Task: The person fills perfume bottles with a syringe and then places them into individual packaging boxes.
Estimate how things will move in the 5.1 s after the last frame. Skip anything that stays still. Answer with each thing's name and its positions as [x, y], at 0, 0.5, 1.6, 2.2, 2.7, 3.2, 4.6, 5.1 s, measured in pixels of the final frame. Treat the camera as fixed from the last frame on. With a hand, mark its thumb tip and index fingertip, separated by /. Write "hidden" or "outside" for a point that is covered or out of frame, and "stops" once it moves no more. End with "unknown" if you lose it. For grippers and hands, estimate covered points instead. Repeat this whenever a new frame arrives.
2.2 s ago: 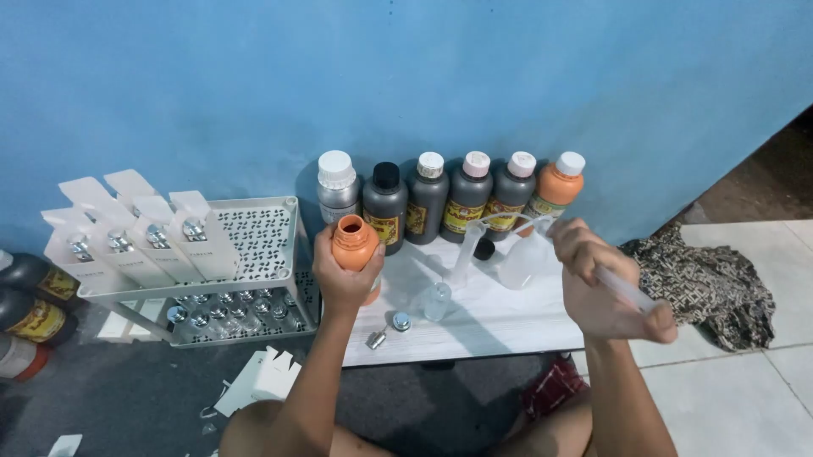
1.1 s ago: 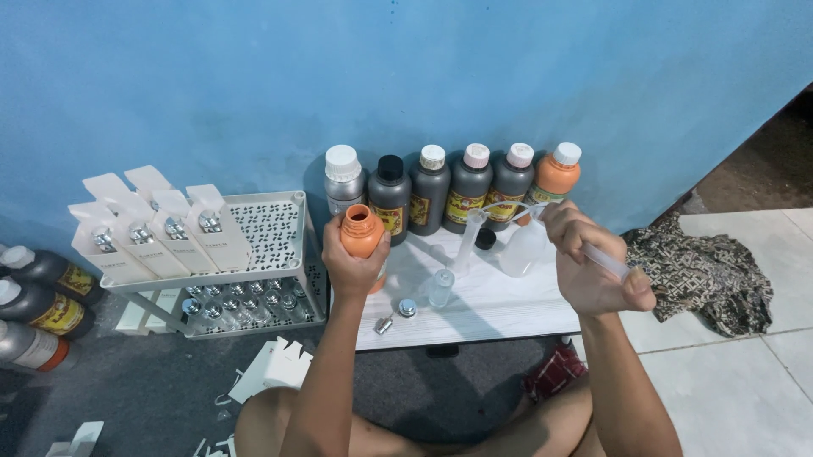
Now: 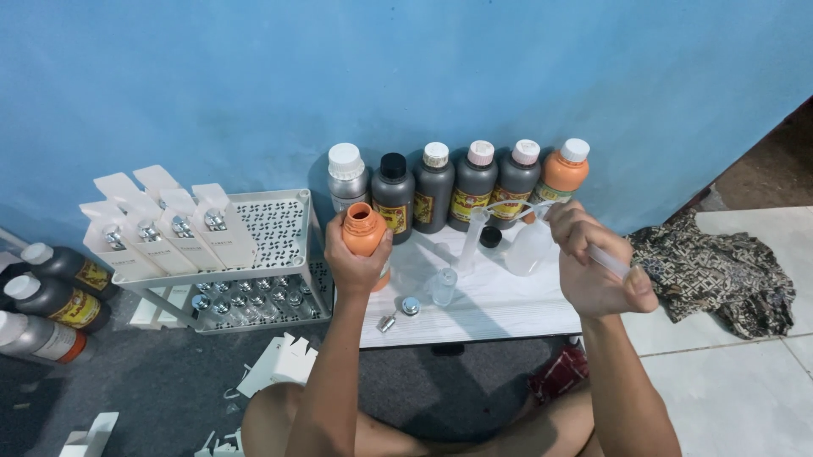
right hand: [645, 278]/[585, 264] [646, 281]/[582, 267] [653, 288]/[584, 266] [644, 284]/[585, 269] [652, 287]/[584, 269] [645, 271]/[588, 269] [625, 271]/[582, 270] [622, 271]/[583, 270]

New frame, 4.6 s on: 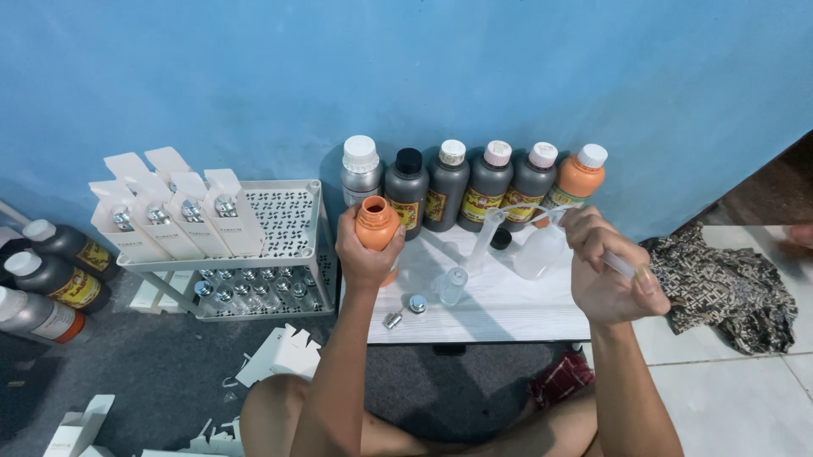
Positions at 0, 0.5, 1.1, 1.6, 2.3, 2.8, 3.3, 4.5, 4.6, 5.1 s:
right hand: [647, 277]/[600, 274] [644, 277]/[601, 274] [650, 278]/[593, 274] [638, 276]/[578, 253] [640, 276]/[582, 251] stops

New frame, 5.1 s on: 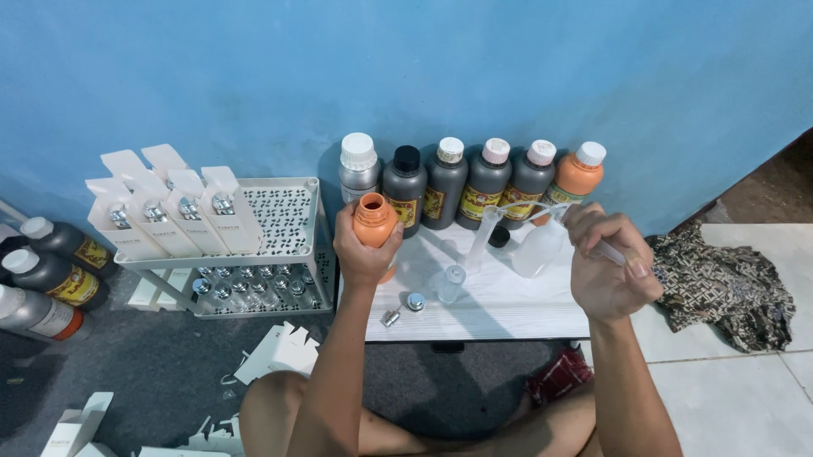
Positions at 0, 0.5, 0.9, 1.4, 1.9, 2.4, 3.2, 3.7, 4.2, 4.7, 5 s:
right hand: [635, 265]/[581, 248] [630, 263]/[577, 246] [630, 263]/[578, 246] [627, 262]/[579, 246] [628, 260]/[582, 243] [634, 258]/[583, 242] [629, 255]/[584, 244] [630, 254]/[582, 246] [617, 256]/[582, 247] stops

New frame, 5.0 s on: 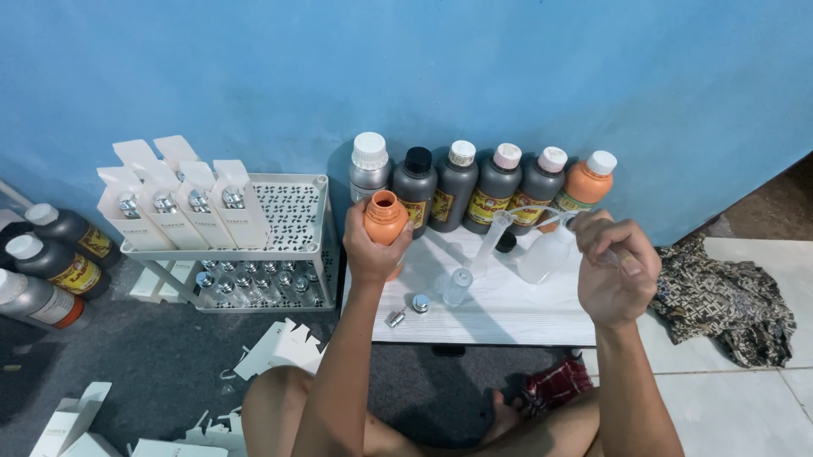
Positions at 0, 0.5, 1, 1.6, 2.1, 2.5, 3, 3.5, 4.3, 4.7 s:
clear plastic syringe with long needle: [603, 250] [602, 249] [602, 248] [596, 247] [596, 246] [595, 246] [594, 245] [596, 244] [375, 173] [369, 173]
right hand: [623, 264]/[594, 252] [623, 261]/[594, 254] [622, 259]/[595, 254] [615, 255]/[585, 252] [610, 254]/[586, 253] [607, 258]/[587, 254] [603, 256]/[586, 254] [609, 254]/[586, 251] [362, 164]/[366, 163] [351, 150]/[355, 160]

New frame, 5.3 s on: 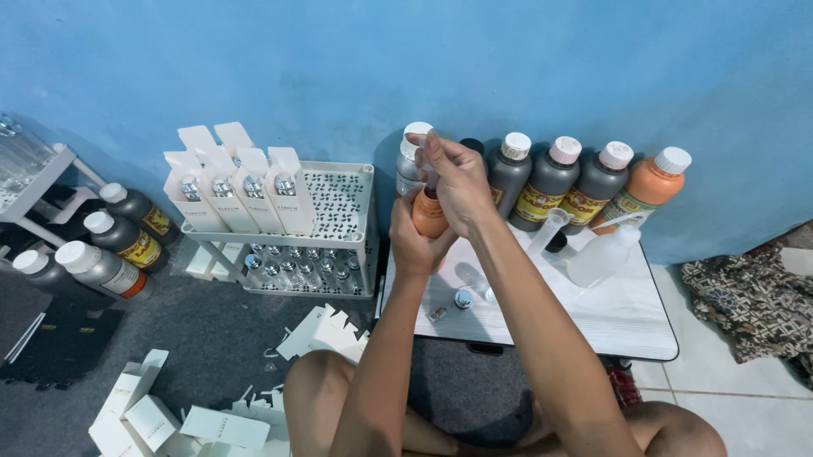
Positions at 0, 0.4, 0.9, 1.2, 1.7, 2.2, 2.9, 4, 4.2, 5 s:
clear plastic syringe with long needle: [426, 165] [428, 165] [525, 126] [671, 157] [642, 190] [636, 196] stops
right hand: [429, 133]/[409, 141] [438, 133]/[411, 158] [572, 86]/[535, 116] [739, 156]/[687, 176] [696, 177]/[648, 204] [671, 189]/[641, 214] [661, 193]/[636, 217] [660, 194]/[632, 220] stops

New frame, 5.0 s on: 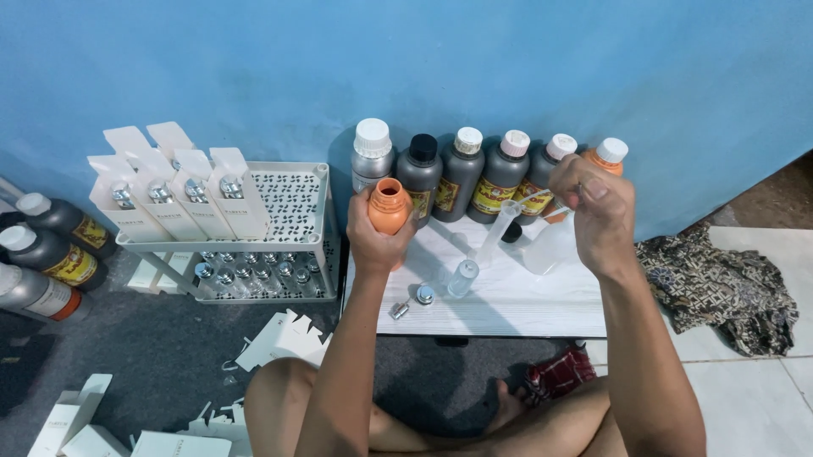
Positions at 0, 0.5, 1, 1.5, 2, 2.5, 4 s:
right hand: [589, 180]/[565, 208] [587, 180]/[560, 208] [585, 181]/[561, 208] [585, 179]/[564, 207] [584, 178]/[564, 209] [582, 180]/[565, 207] [575, 178]/[560, 177]

